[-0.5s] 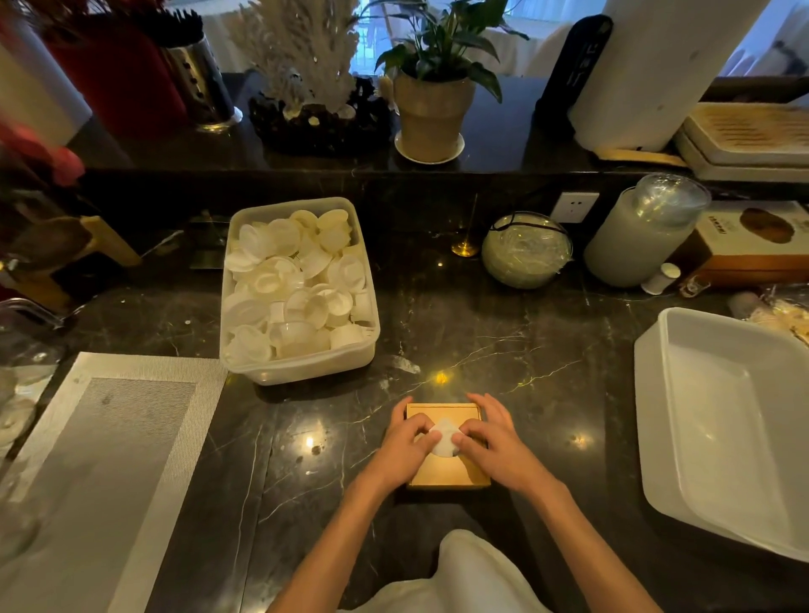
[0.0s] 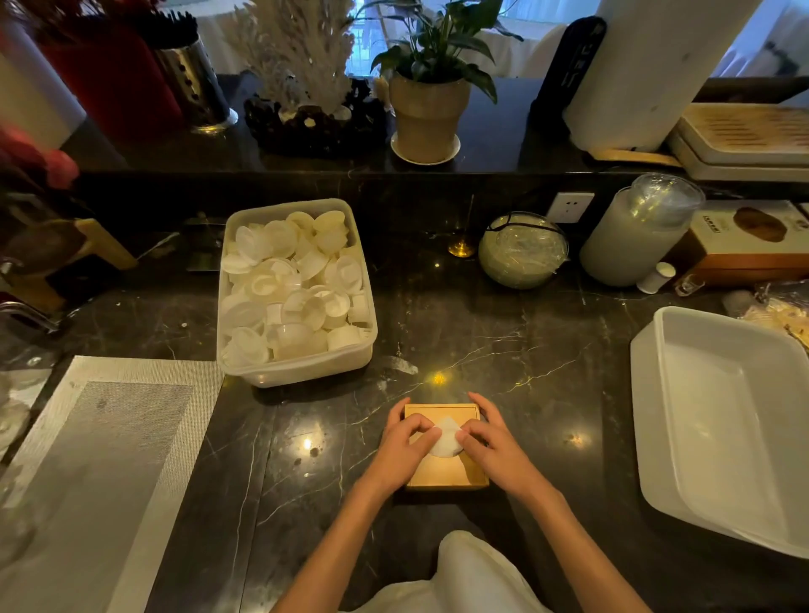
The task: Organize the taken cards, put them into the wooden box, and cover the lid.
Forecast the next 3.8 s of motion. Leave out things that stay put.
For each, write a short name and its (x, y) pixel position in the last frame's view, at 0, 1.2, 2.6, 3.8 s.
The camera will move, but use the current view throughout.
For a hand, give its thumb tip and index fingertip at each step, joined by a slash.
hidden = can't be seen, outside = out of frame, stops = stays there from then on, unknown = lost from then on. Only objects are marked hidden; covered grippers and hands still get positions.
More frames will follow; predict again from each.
square wooden box with white tissue: (445, 447) (445, 447) (447, 309) (449, 269)
left hand: (439, 428)/(439, 436) (437, 427)/(438, 440) (421, 290)/(419, 291) (445, 311)/(429, 281)
right hand: (454, 434)/(453, 451) (450, 434)/(453, 453) (487, 292)/(458, 299) (456, 308)/(469, 281)

